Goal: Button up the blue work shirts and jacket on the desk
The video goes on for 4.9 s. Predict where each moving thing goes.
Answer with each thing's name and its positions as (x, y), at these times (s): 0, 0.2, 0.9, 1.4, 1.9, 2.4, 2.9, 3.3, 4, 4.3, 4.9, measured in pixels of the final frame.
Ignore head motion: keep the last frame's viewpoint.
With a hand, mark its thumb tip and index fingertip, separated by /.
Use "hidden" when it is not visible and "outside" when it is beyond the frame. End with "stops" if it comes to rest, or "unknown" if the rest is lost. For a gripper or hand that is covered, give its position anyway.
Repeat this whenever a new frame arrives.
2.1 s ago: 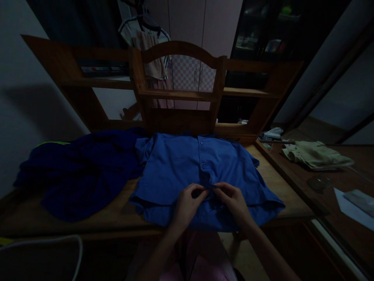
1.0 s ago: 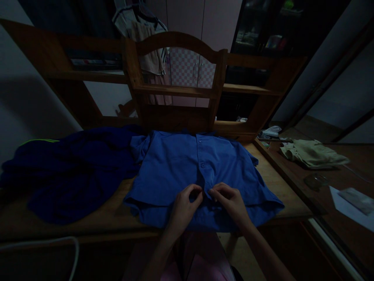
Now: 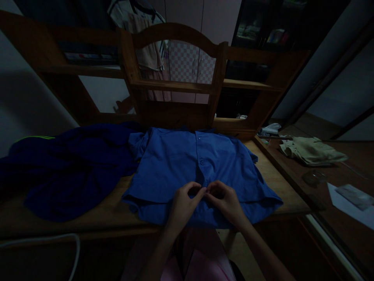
left hand: (205, 188)/(204, 189) (203, 189)/(203, 190) (204, 192)/(200, 192) (209, 192)/(207, 191) (207, 192)/(205, 193) (204, 190)/(202, 193) (202, 195)/(198, 197) (201, 192)/(197, 195) (199, 190)/(197, 192) (198, 193)/(197, 195) (198, 190)/(195, 191)

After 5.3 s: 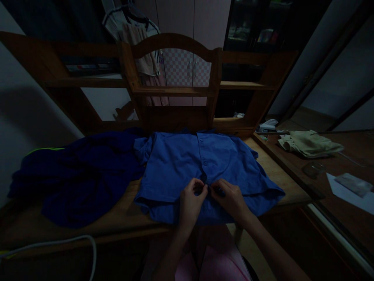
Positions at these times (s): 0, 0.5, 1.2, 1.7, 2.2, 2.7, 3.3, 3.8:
left hand: (206, 186)/(204, 186) (207, 186)/(206, 184) (210, 190)/(208, 185) (210, 190)/(210, 185) (211, 190)/(210, 186) (207, 186)/(208, 185) (207, 188)/(207, 185) (206, 189)/(207, 179)

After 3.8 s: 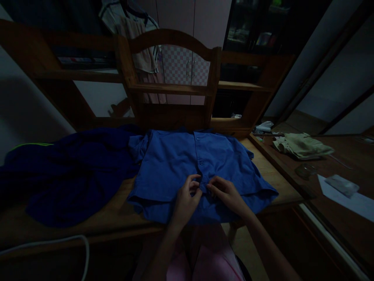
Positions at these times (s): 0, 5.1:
blue work shirt with neon stripe: (199, 173) (193, 183)
left hand: (201, 188)/(202, 178) (171, 136)/(165, 137)

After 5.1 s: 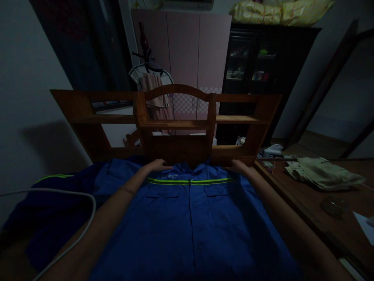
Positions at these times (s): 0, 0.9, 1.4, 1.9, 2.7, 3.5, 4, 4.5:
blue work shirt with neon stripe: (193, 222) (192, 220) (191, 219) (191, 221) (192, 221) (188, 214) (188, 206) (187, 205)
left hand: (172, 168)/(167, 169) (175, 164)/(168, 164) (167, 159)/(168, 157) (168, 156)/(169, 153) (160, 173)/(158, 169) (141, 159)/(141, 159) unknown

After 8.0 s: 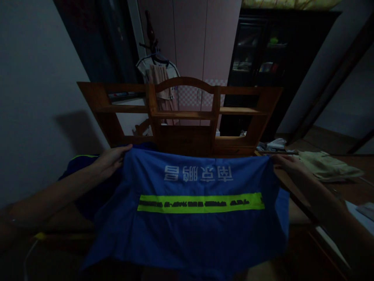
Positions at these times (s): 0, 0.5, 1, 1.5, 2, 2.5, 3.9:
blue work shirt with neon stripe: (196, 211) (212, 129) (203, 132) (206, 123) (207, 161) (207, 203) (205, 199)
left hand: (135, 148)/(134, 151) (115, 72)/(112, 78) (112, 66)/(109, 76) (117, 72)/(113, 77) unknown

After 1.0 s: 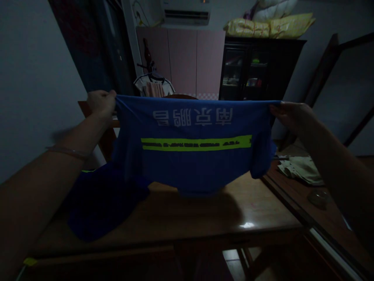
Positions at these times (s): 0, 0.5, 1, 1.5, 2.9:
blue work shirt with neon stripe: (196, 144) (198, 136) (200, 171) (202, 212) (200, 208)

